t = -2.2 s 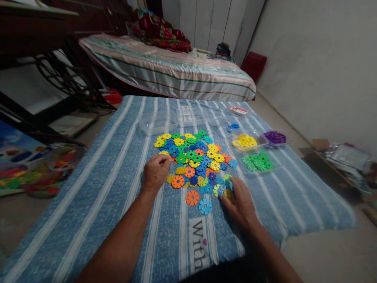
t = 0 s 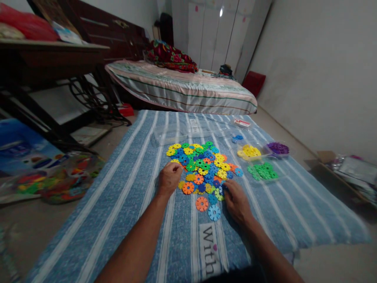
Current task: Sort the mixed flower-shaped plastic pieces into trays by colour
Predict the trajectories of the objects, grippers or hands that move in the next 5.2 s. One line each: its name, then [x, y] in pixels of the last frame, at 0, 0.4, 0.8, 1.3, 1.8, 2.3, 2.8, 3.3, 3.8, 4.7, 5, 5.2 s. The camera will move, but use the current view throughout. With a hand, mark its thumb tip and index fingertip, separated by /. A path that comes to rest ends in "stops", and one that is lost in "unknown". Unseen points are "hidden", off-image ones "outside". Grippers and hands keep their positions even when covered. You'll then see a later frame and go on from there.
left hand: [179, 167]/[181, 170] [180, 167]/[181, 170] [180, 167]/[181, 170] [180, 168]/[181, 170] [180, 168]/[181, 170] [180, 168]/[181, 170] [180, 167]/[181, 170] [180, 167]/[181, 169] [181, 167]/[181, 169] [180, 168]/[181, 171] [181, 172]/[178, 180] [186, 184]/[181, 186]
right hand: [226, 191]/[221, 184] [223, 192]/[216, 185] [219, 192]/[211, 187] [216, 195]/[211, 192] [218, 186]/[214, 187] [215, 164]/[216, 162] [235, 147]/[232, 151] [221, 169]/[220, 169] [223, 167]/[222, 171] [225, 159]/[221, 162] stops

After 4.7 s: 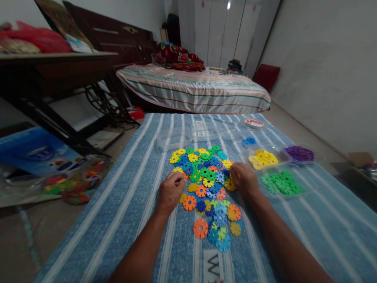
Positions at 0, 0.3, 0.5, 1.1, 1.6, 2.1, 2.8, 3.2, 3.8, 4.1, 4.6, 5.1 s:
orange flower-shaped piece: [190, 203] [190, 203] [190, 203] [189, 209] [170, 148] [170, 140] stops
orange flower-shaped piece: [201, 191] [201, 191] [201, 191] [201, 191] [201, 191] [201, 191] [200, 191] [192, 178] [187, 138] stops
orange flower-shaped piece: [201, 228] [201, 228] [201, 228] [201, 228] [201, 228] [201, 228] [201, 228] [201, 228] [201, 228] [203, 226] [204, 231] [182, 142]
left hand: [183, 178]/[184, 181] [183, 183]/[180, 192] [189, 197]/[183, 199] [189, 205]/[183, 206] [169, 150]/[166, 151] [187, 181]/[186, 185] [202, 196]/[200, 190] [193, 173]/[188, 179] [197, 174]/[192, 177] [198, 228]/[192, 228] [201, 238]/[194, 239] [183, 151]/[181, 152]

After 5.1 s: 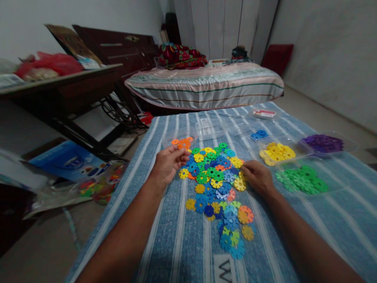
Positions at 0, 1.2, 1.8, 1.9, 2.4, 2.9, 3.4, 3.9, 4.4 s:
orange flower-shaped piece: [246, 215] [252, 216] [247, 213] [239, 202] [192, 139] [185, 139] stops
orange flower-shaped piece: [231, 195] [231, 195] [231, 195] [231, 195] [231, 195] [231, 195] [231, 195] [230, 196] [207, 178]
left hand: [187, 153]/[185, 154] [252, 219]/[246, 212] [247, 214]/[245, 212] [238, 200]/[236, 199] [186, 139]/[188, 140] [223, 189]/[223, 192] [232, 196]/[233, 191] [230, 197]/[230, 197] [208, 170]/[202, 173]

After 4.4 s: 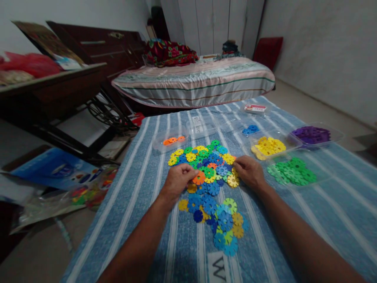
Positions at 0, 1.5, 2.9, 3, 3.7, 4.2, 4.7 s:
light blue flower-shaped piece: [230, 246] [230, 246] [230, 246] [230, 246] [230, 246] [230, 241] [239, 218]
left hand: [198, 170]/[193, 174] [187, 180]/[187, 177] [190, 194]/[189, 195] [188, 198]/[186, 200] [199, 200]/[198, 195] [220, 245]/[221, 209] [229, 202]/[225, 183]

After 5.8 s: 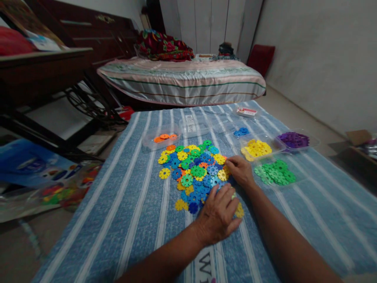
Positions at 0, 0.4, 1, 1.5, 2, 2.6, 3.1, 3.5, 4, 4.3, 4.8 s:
yellow flower-shaped piece: [223, 175] [223, 175] [223, 175] [221, 173] [219, 171] [241, 149] hidden hidden hidden hidden hidden
yellow flower-shaped piece: hidden hidden hidden hidden hidden [228, 168] [228, 168] [226, 168] [254, 145] hidden hidden
left hand: [240, 219]/[237, 202] [233, 203]/[232, 197] [186, 159]/[188, 159] [166, 156]/[167, 157] [159, 157]/[162, 158] [167, 156]/[166, 155] [173, 156]/[169, 153] [173, 156]/[170, 155] stops
right hand: [227, 161]/[225, 164] [228, 160]/[226, 163] [227, 160]/[225, 164] [220, 175]/[219, 167] [221, 170]/[221, 172] [242, 154]/[239, 155] [227, 169]/[230, 169] [227, 169]/[228, 171] [255, 148]/[253, 146] [233, 171]/[231, 173] [238, 191]/[237, 191]

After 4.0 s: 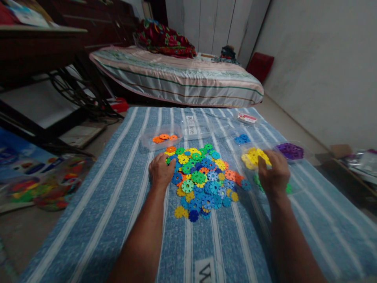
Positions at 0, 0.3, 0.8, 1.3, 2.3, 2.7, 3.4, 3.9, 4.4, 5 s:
yellow flower-shaped piece: hidden hidden hidden hidden hidden [230, 191] [230, 192] [225, 192] [253, 158] hidden
right hand: [259, 158]/[257, 155] [236, 179]/[234, 180] [238, 199]/[238, 198] [238, 196]/[237, 196] [239, 193]/[242, 198] [244, 175]/[243, 173] [234, 193]/[233, 192] [228, 190]/[229, 195] [252, 161]/[253, 160] [226, 198]/[223, 198]

